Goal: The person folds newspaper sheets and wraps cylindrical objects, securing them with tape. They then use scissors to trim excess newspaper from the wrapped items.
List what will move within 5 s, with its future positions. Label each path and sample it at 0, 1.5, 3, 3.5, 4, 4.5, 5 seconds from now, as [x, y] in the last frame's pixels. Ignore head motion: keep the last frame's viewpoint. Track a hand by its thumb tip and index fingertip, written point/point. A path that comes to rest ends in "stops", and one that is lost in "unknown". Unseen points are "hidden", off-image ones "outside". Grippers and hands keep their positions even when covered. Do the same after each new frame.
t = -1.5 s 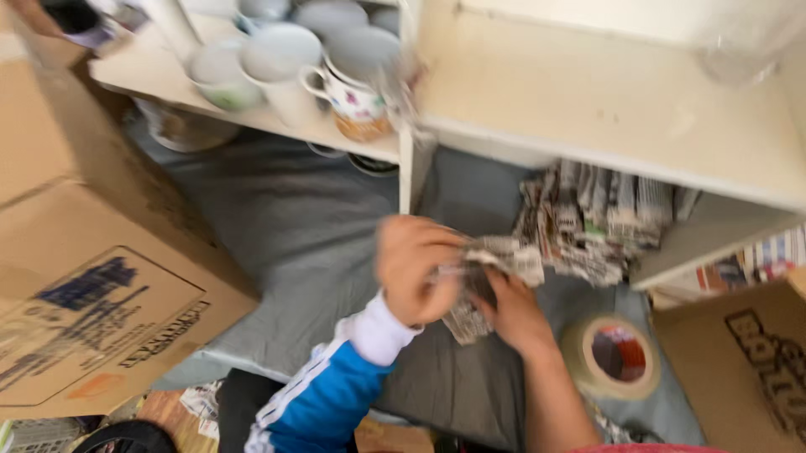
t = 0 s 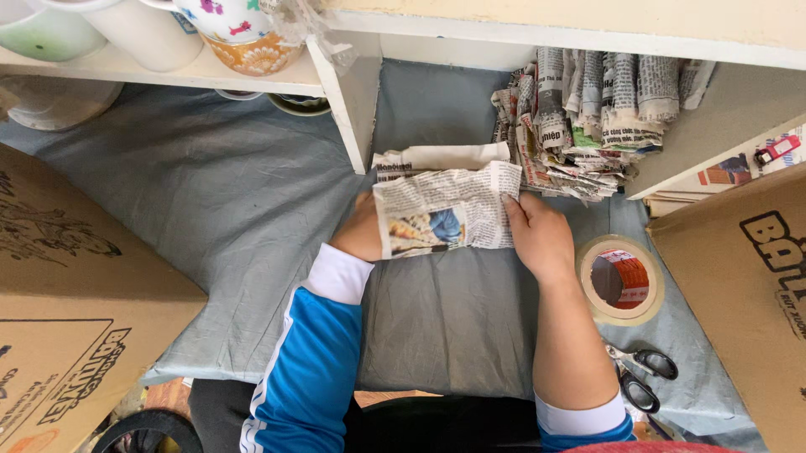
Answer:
small newspaper sheet: [443, 205] [457, 183] [452, 194] [452, 200] [447, 193] [447, 215] [457, 210]
left hand: [437, 225]/[436, 179] [452, 219]/[443, 162] [425, 203]/[407, 167] [476, 234]/[461, 185] [435, 229]/[452, 197] [413, 223]/[459, 227] [422, 232]/[450, 213]
right hand: [501, 192]/[515, 209] [512, 206]/[522, 175] [483, 211]/[495, 182] [496, 216]/[499, 189] [522, 234]/[515, 203] [517, 251]/[471, 231] [494, 220]/[496, 215]

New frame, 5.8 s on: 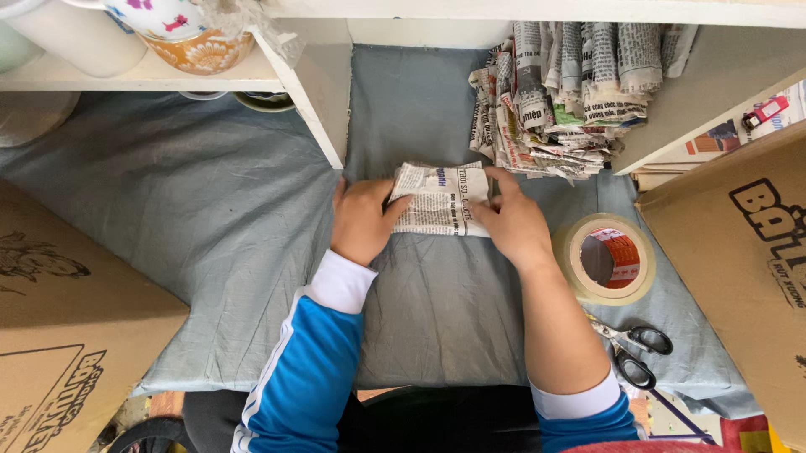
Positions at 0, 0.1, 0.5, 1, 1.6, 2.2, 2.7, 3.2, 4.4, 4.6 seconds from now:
small newspaper sheet: [438, 199] [436, 200] [444, 199] [449, 186] [453, 188] [444, 198] [451, 195] [457, 193] outside [752, 1]
left hand: [413, 194]/[402, 177] [413, 197]/[399, 151] [447, 218]/[423, 154] [462, 223]/[408, 147] [447, 204]/[417, 155] [440, 214]/[449, 193] [449, 183]/[434, 135] [450, 192]/[447, 148] [469, 179]/[471, 158] [460, 178]/[464, 157]
right hand: [470, 204]/[487, 170] [467, 205]/[485, 160] [469, 199]/[493, 156] [462, 208]/[473, 191] [473, 194]/[487, 169] [486, 222]/[468, 195] [472, 211]/[480, 163] [455, 244]/[461, 175] [658, 32]/outside [697, 7]/outside

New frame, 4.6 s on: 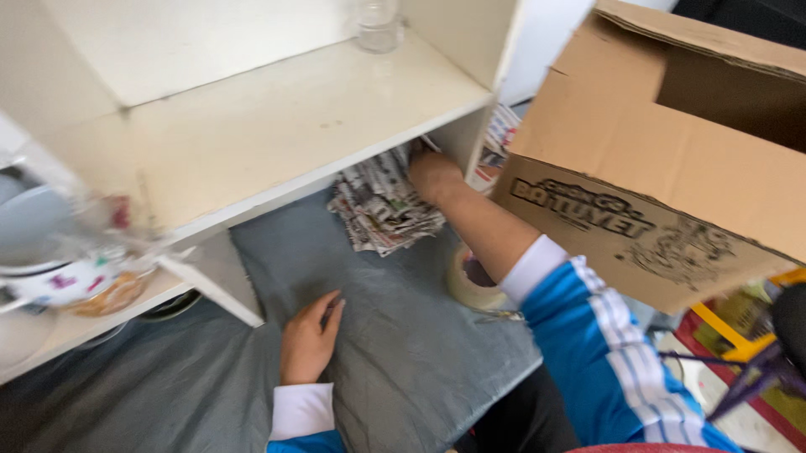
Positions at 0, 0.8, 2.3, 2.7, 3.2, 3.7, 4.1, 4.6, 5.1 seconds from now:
newspaper-wrapped cylinder: hidden hidden hidden hidden hidden hidden [615, 261] outside [635, 280]
open cardboard box printed BA TUYET: [661, 164] [715, 153] [610, 257] [588, 268] [587, 278] [609, 270] [613, 251] [650, 183] [564, 227]
left hand: [343, 299]/[339, 284] [751, 167]/[730, 100] [660, 340]/[636, 305] [653, 340]/[638, 310] [637, 320]/[641, 308] [648, 320]/[643, 301] [671, 320]/[643, 276] [700, 223]/[688, 164] [594, 352]/[562, 224]
right hand: [407, 154]/[408, 138] [747, 168]/[721, 169] [582, 204]/[573, 189] [590, 218]/[580, 204] [604, 322]/[576, 296] [618, 267]/[589, 257] [613, 230]/[610, 222] outside [654, 309]/[660, 260]

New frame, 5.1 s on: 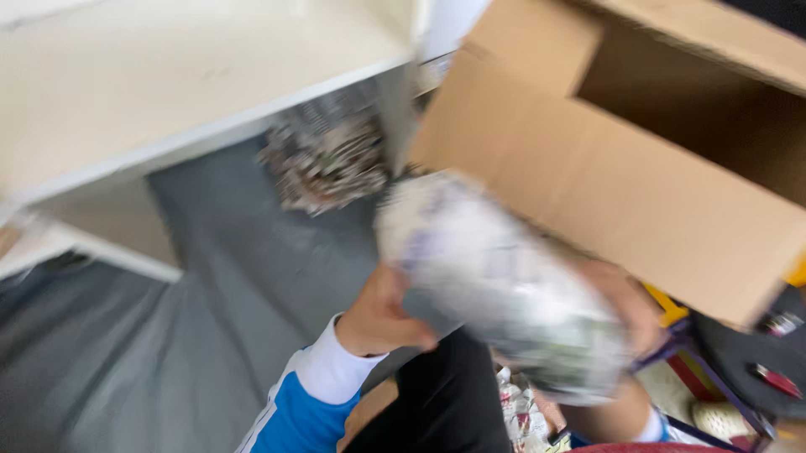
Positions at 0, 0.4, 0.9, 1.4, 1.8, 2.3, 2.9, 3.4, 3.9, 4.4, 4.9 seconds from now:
newspaper-wrapped cylinder: [501, 279] [250, 270] [264, 280] [297, 283] [305, 284] [319, 245] [314, 270] [301, 284] [290, 296] [294, 325] [298, 326]
left hand: [443, 349]/[444, 217] [221, 265]/[220, 241] [223, 283]/[254, 254] [254, 294]/[270, 265] [295, 313]/[279, 264] [306, 285]/[291, 252] [290, 278]/[269, 246] [243, 281]/[279, 259] [287, 301]/[285, 265] [282, 321]/[328, 287] [289, 322]/[332, 287]
right hand: [521, 304]/[528, 262] [308, 280]/[255, 232] [318, 284]/[289, 241] [334, 298]/[323, 237] [313, 329]/[312, 235] [324, 269]/[352, 213] [329, 266]/[328, 233] [332, 273]/[320, 259] [318, 284]/[306, 258] [307, 308]/[307, 278] [308, 300]/[318, 278]

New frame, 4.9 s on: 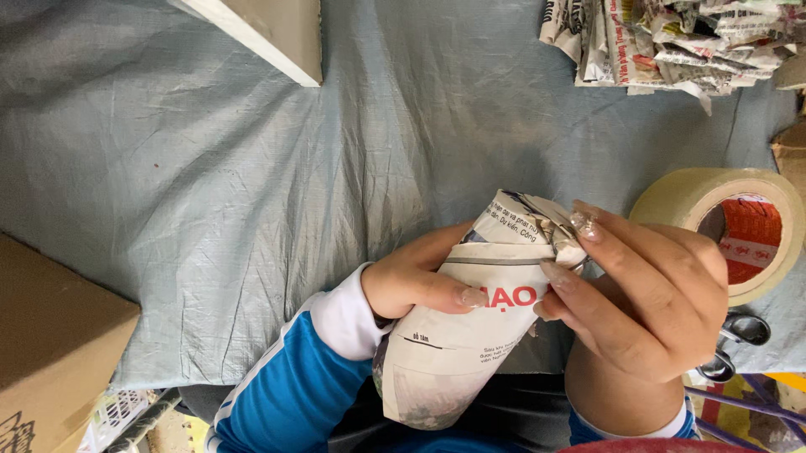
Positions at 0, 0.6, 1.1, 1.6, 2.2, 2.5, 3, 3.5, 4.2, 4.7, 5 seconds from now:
left hand: [469, 302]/[534, 242] [485, 287]/[534, 235] [478, 283]/[534, 236] [468, 270]/[534, 244] [476, 255]/[532, 237] [474, 254]/[529, 235] [479, 258]/[525, 227] [484, 259]/[524, 227] [459, 268]/[533, 243] [446, 274]/[518, 246] [456, 266]/[521, 227]
right hand: [524, 291]/[564, 266] [546, 273]/[586, 253] [549, 256]/[576, 236] [547, 251]/[572, 226] [538, 229]/[577, 229] [546, 222]/[582, 233] [533, 242]/[570, 221] [553, 217]/[569, 220] [632, 247]/[606, 208] [521, 275]/[538, 173] [540, 234]/[547, 168]

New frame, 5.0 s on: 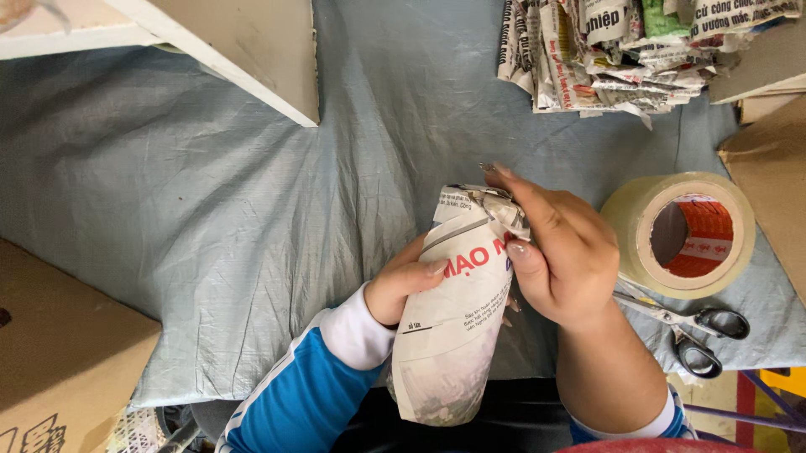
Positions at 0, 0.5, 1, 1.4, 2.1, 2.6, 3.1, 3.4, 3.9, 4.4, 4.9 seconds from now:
newspaper-wrapped cylinder: [458, 302] [461, 302] [461, 305] [465, 324] [452, 344] [466, 325] [441, 210] [466, 175] [479, 142] [445, 182] [455, 199]
left hand: [439, 265]/[501, 234] [443, 261]/[499, 234] [443, 267]/[510, 240] [452, 307]/[515, 277] [426, 327]/[503, 301] [446, 351]/[492, 282] [455, 262]/[392, 151] [409, 227]/[420, 143] [459, 227]/[419, 131] [426, 191]/[422, 133] [445, 233]/[431, 147]
right hand: [509, 232]/[511, 176] [521, 221]/[518, 176] [527, 229]/[518, 183] [615, 216]/[581, 175] [650, 271]/[612, 216] [749, 252]/[646, 207] [467, 290]/[505, 178] [426, 253]/[451, 151] [524, 169]/[495, 124] [469, 224]/[464, 175] [467, 262]/[496, 228]

